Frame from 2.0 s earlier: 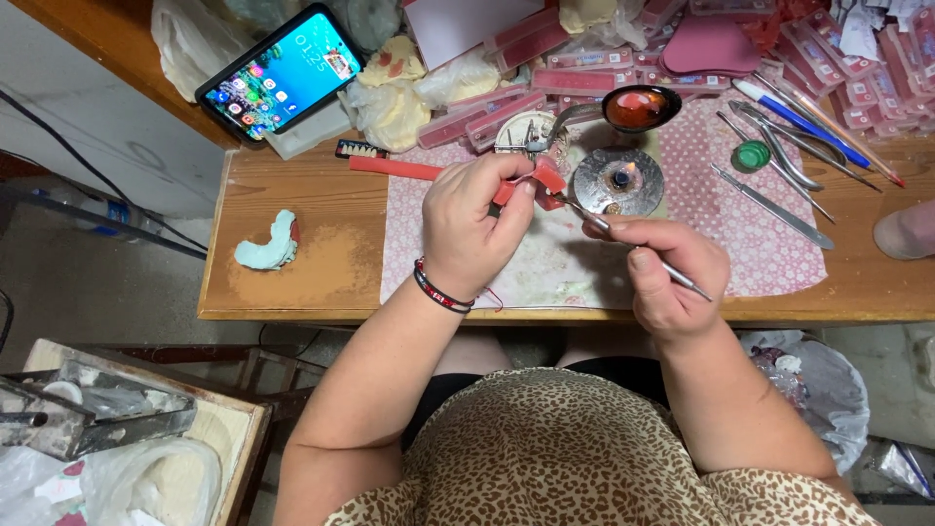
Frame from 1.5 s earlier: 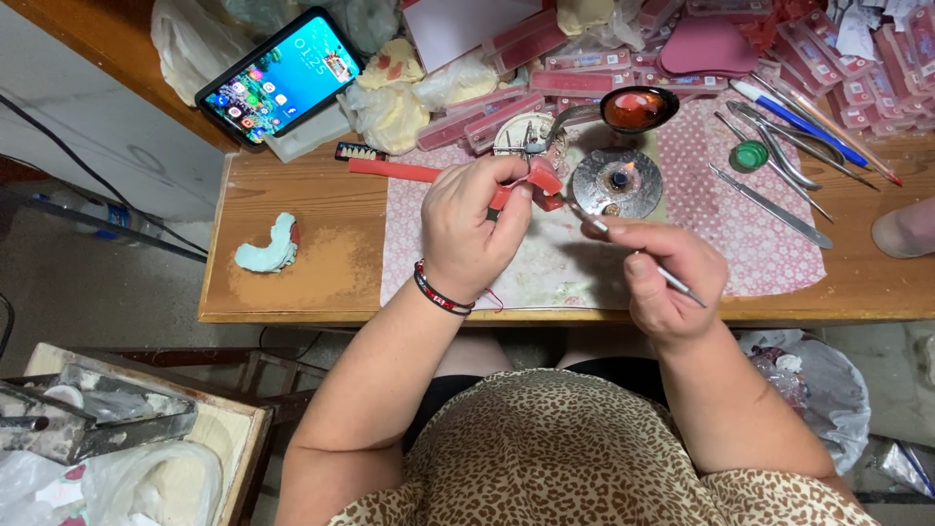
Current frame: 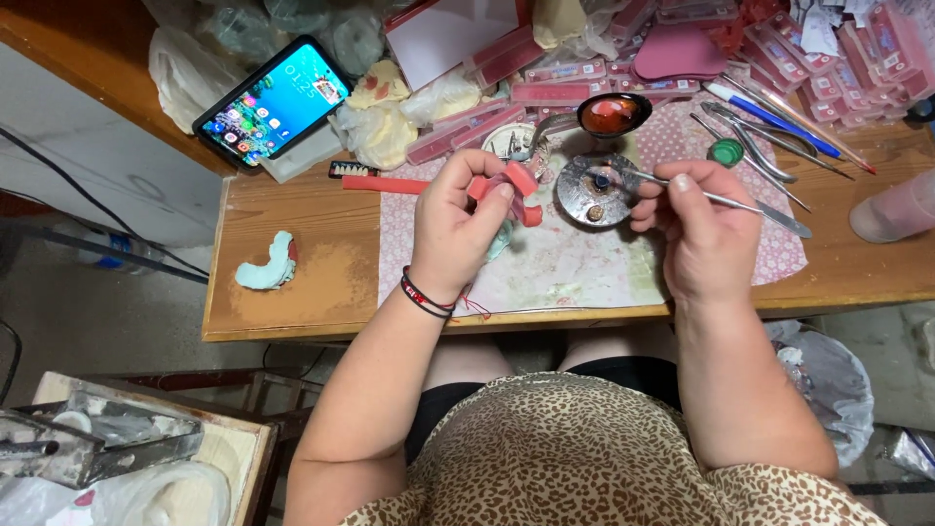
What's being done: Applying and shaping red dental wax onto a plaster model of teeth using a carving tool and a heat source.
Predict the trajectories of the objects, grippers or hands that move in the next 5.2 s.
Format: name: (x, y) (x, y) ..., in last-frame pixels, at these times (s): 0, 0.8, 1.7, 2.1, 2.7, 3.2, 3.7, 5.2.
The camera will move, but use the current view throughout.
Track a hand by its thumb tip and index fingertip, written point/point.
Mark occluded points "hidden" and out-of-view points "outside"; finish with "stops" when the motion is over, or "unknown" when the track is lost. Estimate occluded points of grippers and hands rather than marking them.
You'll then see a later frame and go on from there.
pink dental plate with red wax blocks: (508, 191) (526, 203) (526, 201) (529, 199) (534, 201) (537, 206) (535, 196) (540, 209)
metal wax carving tool: (684, 188) (648, 229) (690, 195) (719, 146) (682, 181) (679, 189) (679, 193) (680, 196)
left hand: (508, 187)/(505, 180) (546, 202)/(545, 185) (523, 196)/(525, 187) (524, 197)/(521, 181) (534, 200)/(529, 174) (529, 201)/(527, 195) (525, 196)/(533, 169) (536, 210)/(535, 198)
right hand: (674, 175)/(664, 172) (659, 222)/(633, 224) (700, 184)/(680, 187) (715, 134)/(700, 131) (684, 162)/(667, 168) (685, 172)/(659, 173) (682, 180)/(661, 180) (681, 183)/(660, 185)

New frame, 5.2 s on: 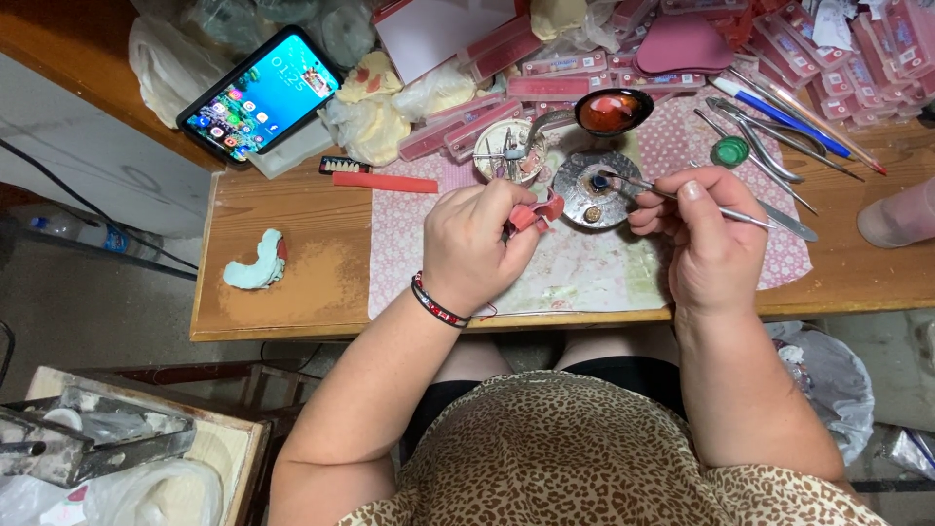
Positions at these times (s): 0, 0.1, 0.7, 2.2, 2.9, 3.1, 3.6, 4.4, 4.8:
metal wax carving tool: (684, 200) (685, 202) (651, 243) (656, 240) (648, 250) (646, 251) (646, 254) (645, 240) (718, 159)
right hand: (686, 186)/(663, 187) (685, 188)/(666, 187) (647, 242)/(621, 229) (658, 236)/(630, 223) (649, 249)/(626, 236) (641, 255)/(618, 242) (637, 256)/(615, 242) (635, 243)/(614, 225) (706, 148)/(687, 134)

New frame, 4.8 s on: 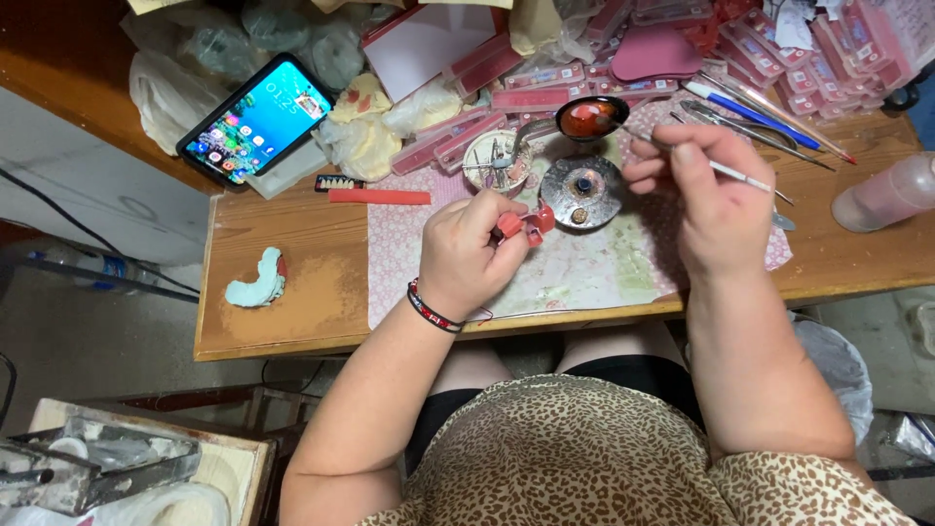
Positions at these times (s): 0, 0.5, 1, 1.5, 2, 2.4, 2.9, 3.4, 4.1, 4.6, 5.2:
pink dental plate with red wax blocks: (526, 224) (524, 220) (520, 215) (531, 241) (530, 257) (525, 253) (531, 235) (534, 221) (524, 220) stops
metal wax carving tool: (690, 156) (688, 153) (698, 185) (628, 231) (615, 241) (618, 244) (656, 182) (661, 182) (686, 150) (685, 151) (631, 211)
left hand: (519, 225)/(514, 222) (512, 220)/(516, 210) (513, 217)/(517, 203) (529, 233)/(535, 220) (533, 253)/(538, 237) (535, 253)/(543, 239) (534, 237)/(526, 221) (519, 213)/(529, 201) (513, 209)/(518, 208) stops
right hand: (678, 147)/(660, 136) (679, 148)/(665, 138) (680, 173)/(666, 163) (651, 232)/(622, 219) (640, 245)/(616, 235) (649, 242)/(623, 236) (644, 180)/(638, 170) (661, 169)/(647, 169) (676, 136)/(666, 135) (683, 135)/(670, 138) (631, 204)/(618, 202)

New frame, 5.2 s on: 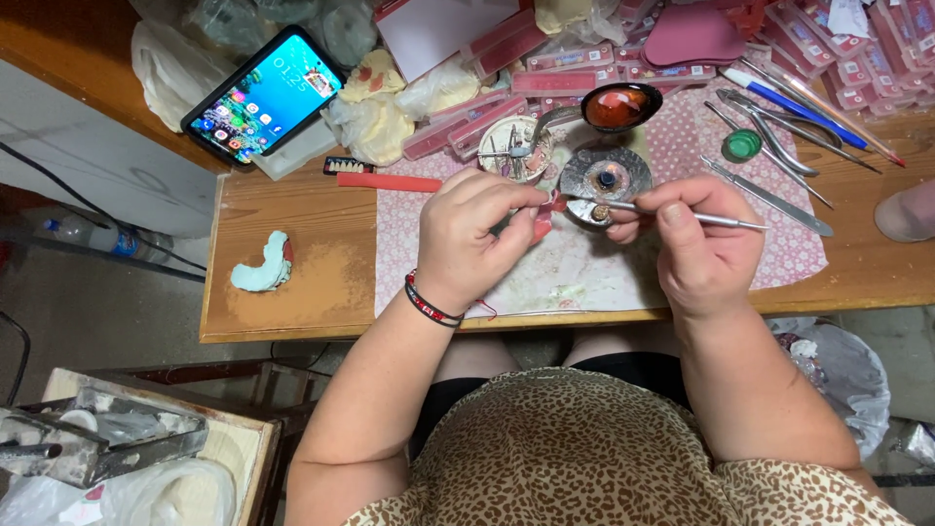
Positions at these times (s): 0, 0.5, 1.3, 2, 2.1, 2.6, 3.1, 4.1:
metal wax carving tool: (662, 212) (660, 222) (664, 217) (664, 228) (663, 228) (668, 222) (664, 228) (739, 141)
right hand: (663, 205)/(648, 201) (657, 216)/(640, 213) (663, 210)/(649, 206) (660, 221)/(646, 215) (659, 223)/(644, 216) (670, 218)/(656, 212) (661, 224)/(645, 216) (728, 128)/(717, 122)

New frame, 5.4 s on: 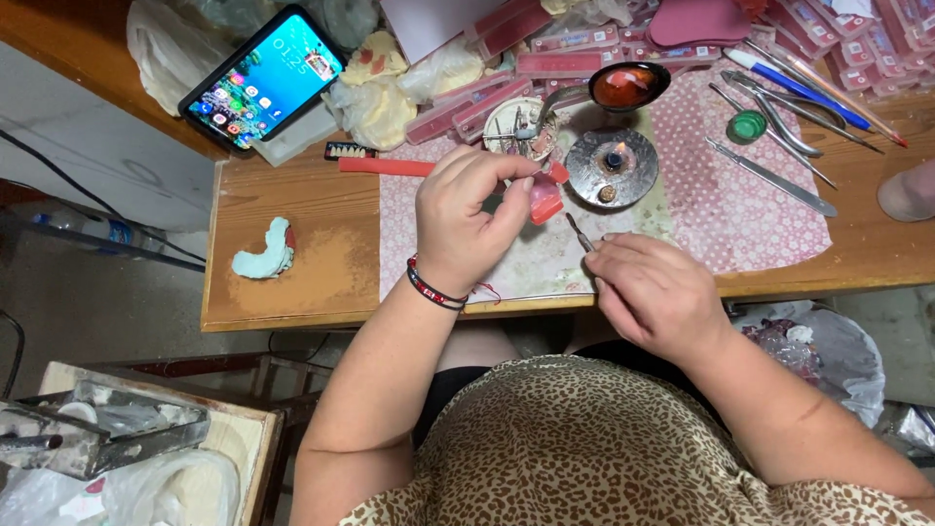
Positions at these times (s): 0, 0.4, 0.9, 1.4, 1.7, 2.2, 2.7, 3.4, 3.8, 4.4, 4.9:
pink dental plate with red wax blocks: (544, 193) (547, 194) (541, 190) (544, 195) (545, 195) (552, 204) (578, 220) (551, 199) (548, 189) stops
metal wax carving tool: (605, 264) (592, 272) (705, 183) (724, 142) (736, 156) (636, 216) (652, 174) (699, 179) (702, 182) (653, 229) (698, 171)
left hand: (530, 173)/(538, 168) (532, 175)/(540, 172) (519, 174)/(526, 170) (522, 178)/(529, 175) (520, 180)/(526, 174) (528, 194)/(536, 189) (564, 217)/(564, 198) (543, 191)/(565, 158) (529, 180)/(557, 150) (532, 184)/(562, 157) (530, 182)/(556, 157)
right hand: (595, 274)/(587, 266) (584, 282)/(585, 279) (706, 184)/(701, 163) (729, 142)/(723, 127) (738, 162)/(735, 139) (559, 231)/(611, 218) (590, 203)/(614, 237) (696, 173)/(676, 146) (697, 172)/(681, 167) (652, 236)/(635, 220) (698, 160)/(686, 157)

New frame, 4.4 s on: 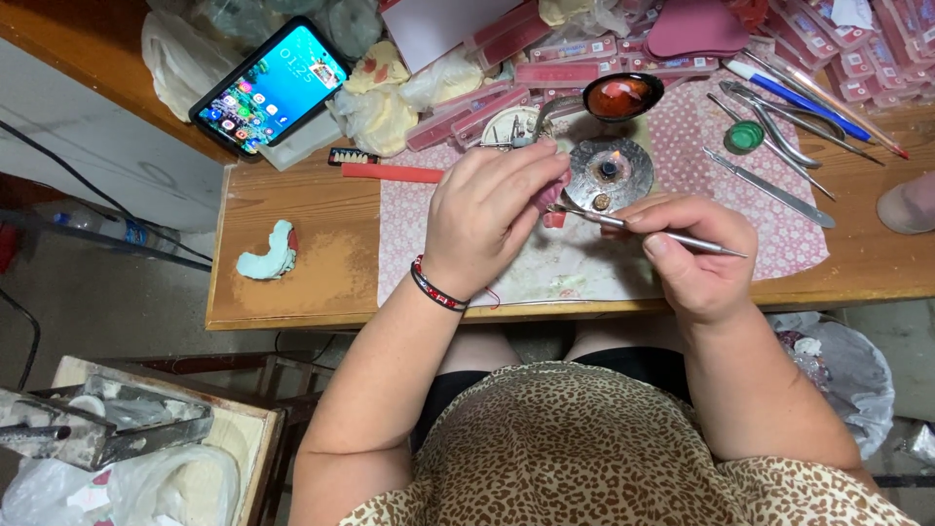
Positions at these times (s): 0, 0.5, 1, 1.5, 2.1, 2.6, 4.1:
metal wax carving tool: (653, 232) (699, 176) (705, 177) (704, 177) (703, 176) (695, 200) (659, 227)
right hand: (652, 240)/(635, 224) (699, 165)/(687, 163) (705, 168)/(693, 164) (706, 169)/(695, 165) (704, 172)/(693, 165) (695, 193)/(679, 186) (666, 233)/(638, 220)

